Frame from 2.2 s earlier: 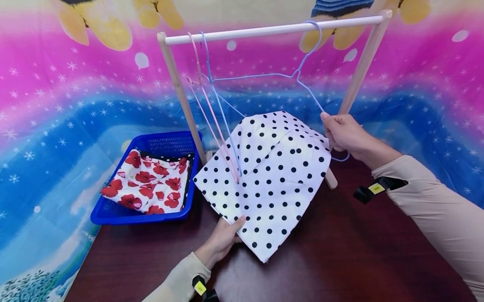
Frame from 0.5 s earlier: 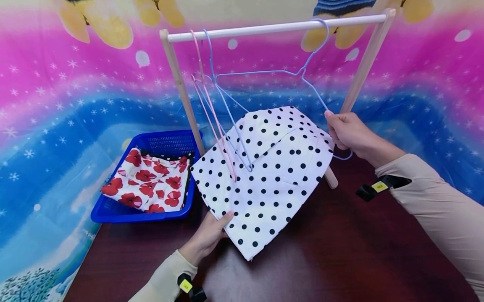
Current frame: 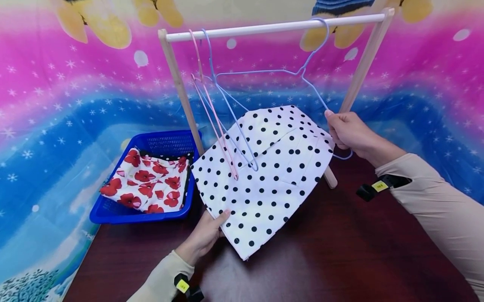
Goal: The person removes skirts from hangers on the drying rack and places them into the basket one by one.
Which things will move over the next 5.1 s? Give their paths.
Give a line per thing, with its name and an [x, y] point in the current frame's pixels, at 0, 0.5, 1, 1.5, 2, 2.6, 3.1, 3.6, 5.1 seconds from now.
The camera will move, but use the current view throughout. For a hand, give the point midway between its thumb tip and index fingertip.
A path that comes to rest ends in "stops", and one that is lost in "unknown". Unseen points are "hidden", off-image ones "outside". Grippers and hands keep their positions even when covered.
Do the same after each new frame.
white skirt with black polka dots: [262, 175] [263, 174] [265, 170] [265, 170] [264, 171] [258, 170] [256, 170] [232, 205] [230, 206]
light blue wire hanger: [295, 94] [294, 95] [296, 95] [297, 95] [301, 93] [300, 93] [300, 92] [316, 97] [300, 96]
left hand: [232, 207] [229, 205] [225, 196] [220, 183] [217, 184] [204, 181] [201, 184] [194, 192] [199, 195]

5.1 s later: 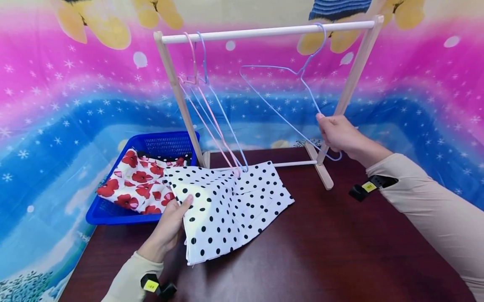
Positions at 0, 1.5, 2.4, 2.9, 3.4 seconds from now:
white skirt with black polka dots: [227, 206] [223, 206] [202, 197] [191, 192] [176, 186]
light blue wire hanger: [295, 98] [288, 99] [285, 100] [284, 100] [280, 100]
left hand: [196, 195] [193, 176] [178, 162] [168, 153] [159, 148]
right hand: [325, 124] [318, 125] [317, 125] [315, 125] [312, 125]

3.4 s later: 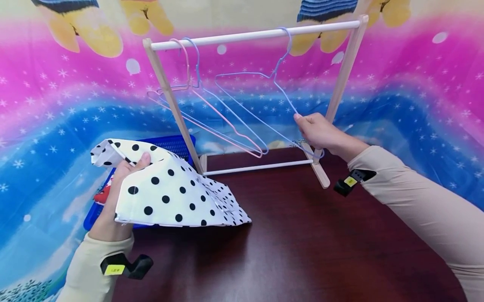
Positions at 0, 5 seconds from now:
light blue wire hanger: [271, 101] [239, 107]
right hand: [303, 125] [270, 127]

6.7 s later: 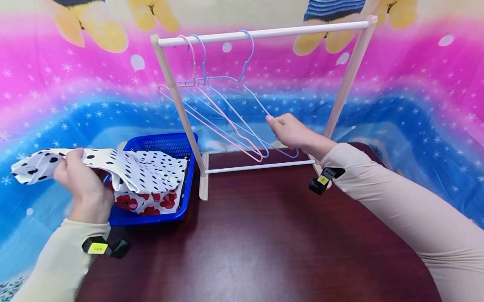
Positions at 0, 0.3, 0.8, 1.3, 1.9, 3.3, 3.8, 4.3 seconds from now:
white skirt with black polka dots: [125, 169] [126, 170] [132, 160] [138, 161] [146, 157] [150, 159] [149, 164] [149, 169]
light blue wire hanger: [245, 106] [242, 105] [239, 105] [238, 106] [237, 106] [237, 106] [233, 106] [229, 106]
left hand: [82, 151] [88, 149] [108, 132] [118, 131] [135, 133] [154, 154] [153, 161] [153, 169]
right hand: [275, 126] [273, 126] [271, 125] [269, 125] [269, 125] [268, 125] [264, 125] [260, 125]

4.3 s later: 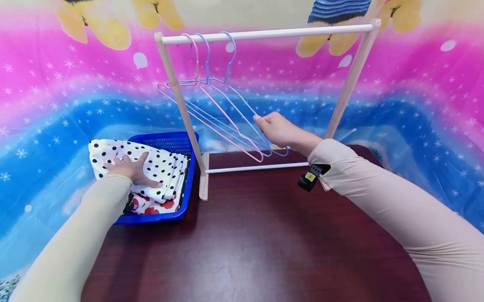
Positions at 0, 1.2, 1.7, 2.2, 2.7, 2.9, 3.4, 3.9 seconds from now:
white skirt with black polka dots: [150, 168] [153, 179] stops
light blue wire hanger: [232, 106] [224, 106] [222, 107] [221, 106] [221, 106] [222, 106] [222, 107] hidden
left hand: [154, 168] [162, 182] [163, 182] [164, 182] [160, 178] [157, 175] [157, 169] unknown
right hand: [263, 125] [254, 124] stops

